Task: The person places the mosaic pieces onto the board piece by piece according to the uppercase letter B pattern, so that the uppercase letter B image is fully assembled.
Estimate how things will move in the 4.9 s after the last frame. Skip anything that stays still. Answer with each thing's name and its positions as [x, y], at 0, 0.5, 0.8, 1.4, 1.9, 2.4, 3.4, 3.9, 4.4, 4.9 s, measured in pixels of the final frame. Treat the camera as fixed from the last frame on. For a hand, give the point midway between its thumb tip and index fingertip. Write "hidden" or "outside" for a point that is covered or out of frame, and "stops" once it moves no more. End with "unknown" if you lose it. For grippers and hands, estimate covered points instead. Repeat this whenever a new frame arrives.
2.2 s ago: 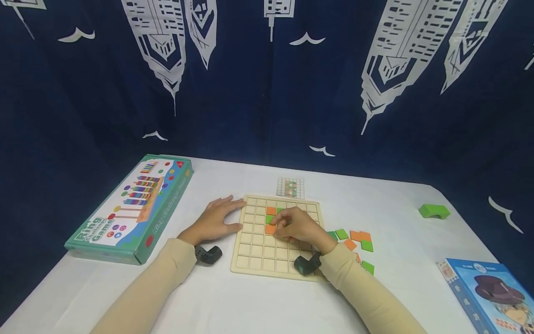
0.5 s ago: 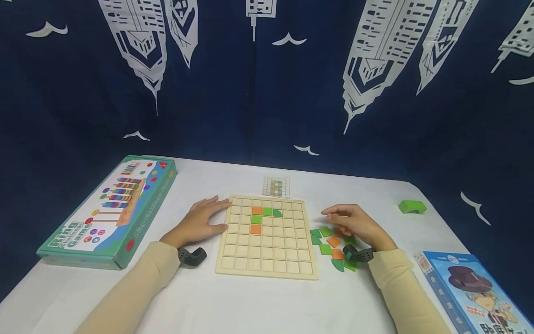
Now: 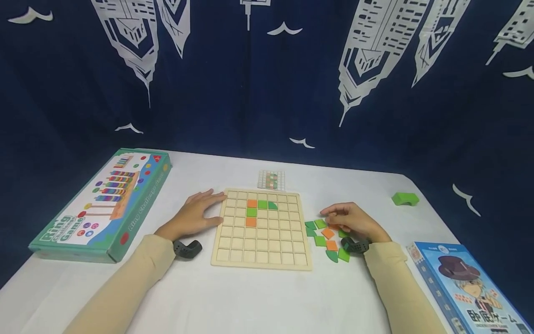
light green square tile: [320, 224] [318, 218] [318, 217] [317, 215] [315, 210] [309, 208] [283, 212] [269, 214] [264, 217] [262, 219]
right hand: [329, 218] [327, 218] [327, 217] [328, 216] [325, 212] [319, 210] [293, 214] [278, 216] [273, 218] [272, 220]

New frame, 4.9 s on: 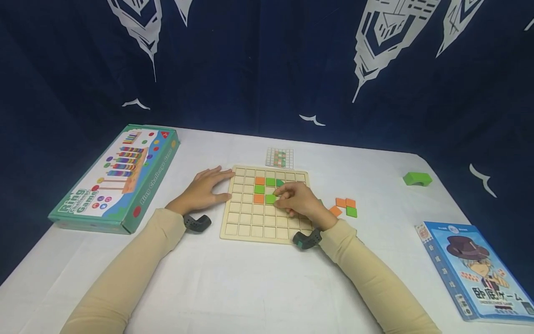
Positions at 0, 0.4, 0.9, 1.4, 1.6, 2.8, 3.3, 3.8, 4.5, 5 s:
dark green quarter-circle tile: [318, 204] [318, 204] [318, 204] [318, 204] [318, 204] [318, 204] [318, 200] [320, 191] [315, 193] [303, 195]
right hand: [280, 200] [280, 201] [286, 195] [312, 189] [320, 189] [327, 204] [327, 203] [329, 192] [321, 191] [311, 193]

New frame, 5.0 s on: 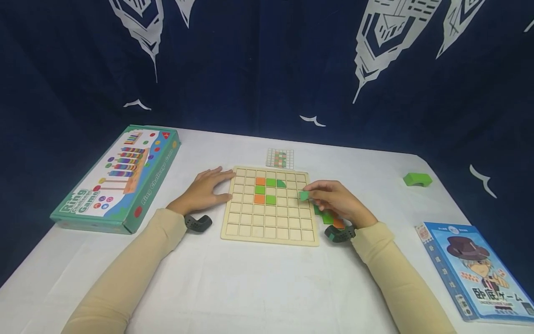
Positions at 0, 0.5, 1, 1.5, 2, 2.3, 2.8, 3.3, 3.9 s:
dark green quarter-circle tile: [304, 196] [288, 198] [280, 200] stops
right hand: [312, 194] [297, 195] [289, 196] [290, 198] [291, 195] [301, 187] [326, 182] [349, 181] [356, 190]

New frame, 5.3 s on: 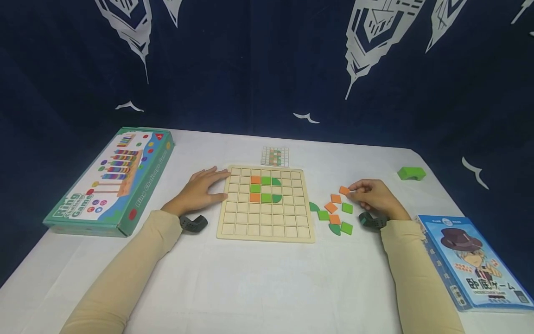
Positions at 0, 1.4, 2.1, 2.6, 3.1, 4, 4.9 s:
orange square tile: [345, 191] [309, 183] [282, 188] [276, 189] stops
right hand: [355, 194] [318, 185] [291, 189] [285, 190] [288, 189] [319, 195] [330, 217]

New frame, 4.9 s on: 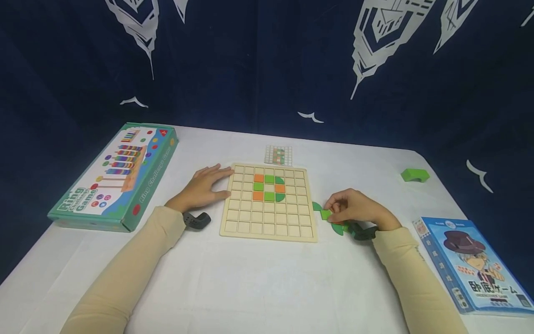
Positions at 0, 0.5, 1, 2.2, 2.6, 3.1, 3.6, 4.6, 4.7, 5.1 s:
light green square tile: [325, 214] [325, 211] [325, 201] [286, 199] [275, 201] [263, 204] [257, 205] stops
right hand: [333, 217] [333, 214] [331, 205] [295, 201] [283, 202] [271, 206] [265, 207] [288, 194] [295, 191] [324, 181]

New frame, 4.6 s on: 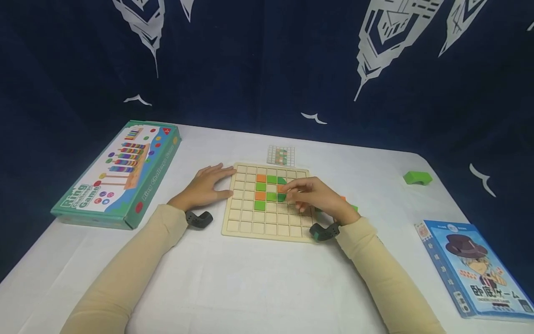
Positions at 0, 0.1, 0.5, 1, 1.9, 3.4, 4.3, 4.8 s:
orange square tile: [341, 200] [341, 200] [341, 200] [341, 200] [341, 199] [326, 185] [297, 187] [279, 198]
right hand: [290, 195] [298, 192] [327, 182] [350, 181] [349, 200] [335, 187] [305, 188] [288, 200]

